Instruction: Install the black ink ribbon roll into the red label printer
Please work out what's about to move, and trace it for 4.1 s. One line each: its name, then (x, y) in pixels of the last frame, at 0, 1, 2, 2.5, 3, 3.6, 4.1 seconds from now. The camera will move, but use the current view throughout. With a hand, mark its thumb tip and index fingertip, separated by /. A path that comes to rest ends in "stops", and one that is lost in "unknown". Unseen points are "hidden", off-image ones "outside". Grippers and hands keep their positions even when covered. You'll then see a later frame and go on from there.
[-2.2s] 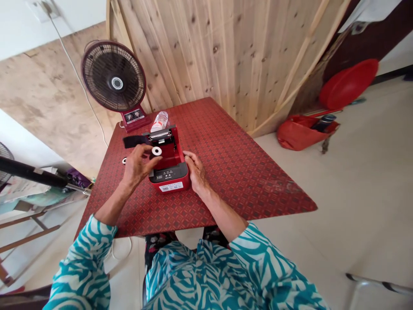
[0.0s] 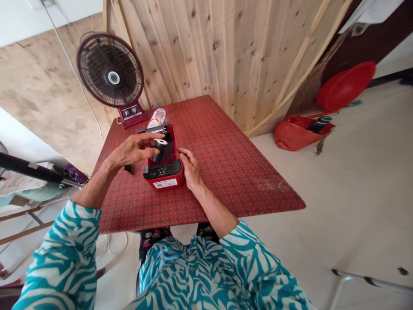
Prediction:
black ribbon roll with white core: (160, 148) (165, 159) (161, 157) (160, 160) (160, 164) (162, 165) hidden
left hand: (159, 153)/(165, 143) (162, 158)/(160, 151) (161, 162)/(163, 157) (159, 166)/(163, 164) (142, 153)/(143, 150) (137, 137)/(137, 127) (150, 158)/(141, 142)
right hand: (180, 155)/(177, 151) (180, 154)/(176, 150) (180, 153)/(177, 150) (164, 159)/(163, 155) (169, 179)/(165, 179) (172, 185)/(166, 186) (172, 185)/(165, 186)

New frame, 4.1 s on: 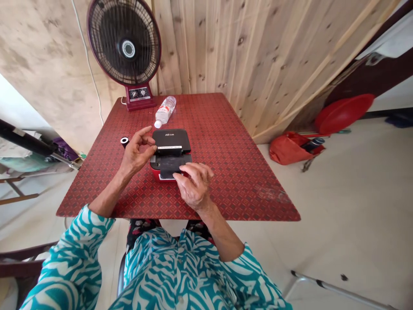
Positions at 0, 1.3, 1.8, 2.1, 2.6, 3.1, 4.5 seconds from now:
left hand: (158, 146)/(151, 126) (152, 158)/(155, 137) (154, 159)/(152, 138) (154, 159)/(151, 137) (154, 159)/(151, 138) (153, 158)/(152, 140) (168, 158)/(171, 157)
right hand: (177, 178)/(170, 178) (195, 145)/(190, 140) (198, 146)/(191, 141) (198, 147)/(190, 141) stops

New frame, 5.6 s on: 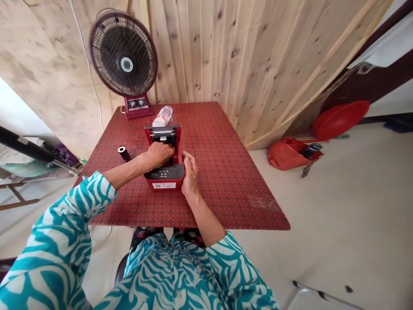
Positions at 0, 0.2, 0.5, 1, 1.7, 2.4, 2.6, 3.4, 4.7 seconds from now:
black ribbon roll with white core: (168, 160) (168, 160) (166, 157) (124, 140) (136, 143) stops
black ribbon roll with white core: (123, 153) (123, 153) (123, 153) (123, 153) (123, 153) (122, 153) (120, 151) (165, 158) (158, 162)
left hand: (167, 156)/(169, 153) (166, 154)/(169, 152) (163, 159)/(168, 154) (126, 145)/(125, 136) (136, 146)/(136, 142) (129, 154)/(127, 148) (127, 155)/(125, 146) (165, 161)/(169, 158) (139, 133)/(143, 124)
right hand: (187, 158)/(182, 153) (187, 157)/(182, 153) (186, 157)/(181, 153) (185, 158)/(183, 155) (185, 158)/(183, 155) (185, 158)/(183, 155) (184, 158)/(183, 155) (184, 157)/(181, 152) (168, 173)/(166, 175)

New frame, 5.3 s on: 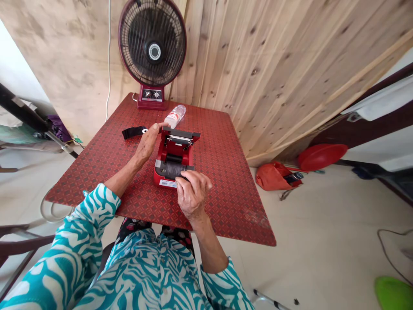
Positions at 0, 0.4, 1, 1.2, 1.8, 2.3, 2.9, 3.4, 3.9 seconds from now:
black ribbon roll with white core: (174, 159) (174, 159) hidden hidden hidden hidden (176, 155) (176, 155) (176, 151)
left hand: (156, 124)/(169, 125) (156, 127)/(168, 130) (163, 152)/(162, 134) (162, 152)/(164, 136) (160, 161)/(166, 140) (160, 164)/(165, 140) (160, 163)/(164, 139) (162, 143)/(166, 139) (173, 153)/(178, 151)
right hand: (178, 181)/(175, 180) (177, 181)/(173, 181) (191, 153)/(193, 147) (190, 156)/(193, 148) (193, 156)/(194, 149) (198, 157)/(194, 151) (201, 158)/(194, 151) stops

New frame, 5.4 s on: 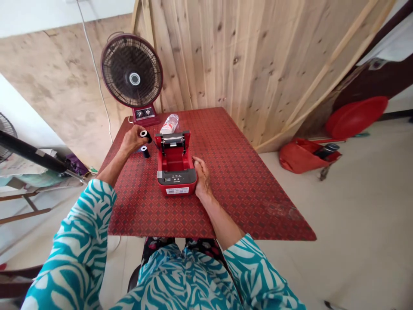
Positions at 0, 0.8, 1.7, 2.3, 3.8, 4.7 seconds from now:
black ribbon roll with white core: (145, 152) (145, 152) (141, 157) (168, 161) (192, 202) (173, 158)
right hand: (196, 161)/(192, 158) (196, 162)/(193, 159) (194, 163)/(190, 159) (169, 167)/(170, 158) (198, 191)/(183, 174) (213, 163)/(205, 156)

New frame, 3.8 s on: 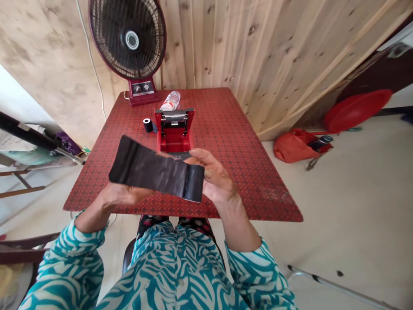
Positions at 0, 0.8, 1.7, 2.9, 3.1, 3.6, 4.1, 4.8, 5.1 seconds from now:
red and black label printer: (175, 138) (175, 138) (175, 138) (175, 138) (175, 148) (175, 152) stops
black ribbon roll with white core: (194, 183) (176, 137) hidden (174, 150) (175, 151) (175, 150) hidden hidden hidden
left hand: (154, 156)/(147, 158) (168, 144)/(168, 134) unknown
right hand: (201, 171)/(184, 154) (218, 143)/(209, 136) (201, 145)/(201, 134) (181, 171)/(174, 173) (182, 173)/(173, 176) (182, 175)/(173, 177) (197, 145)/(198, 135) (195, 143)/(193, 135) (197, 145)/(193, 141)

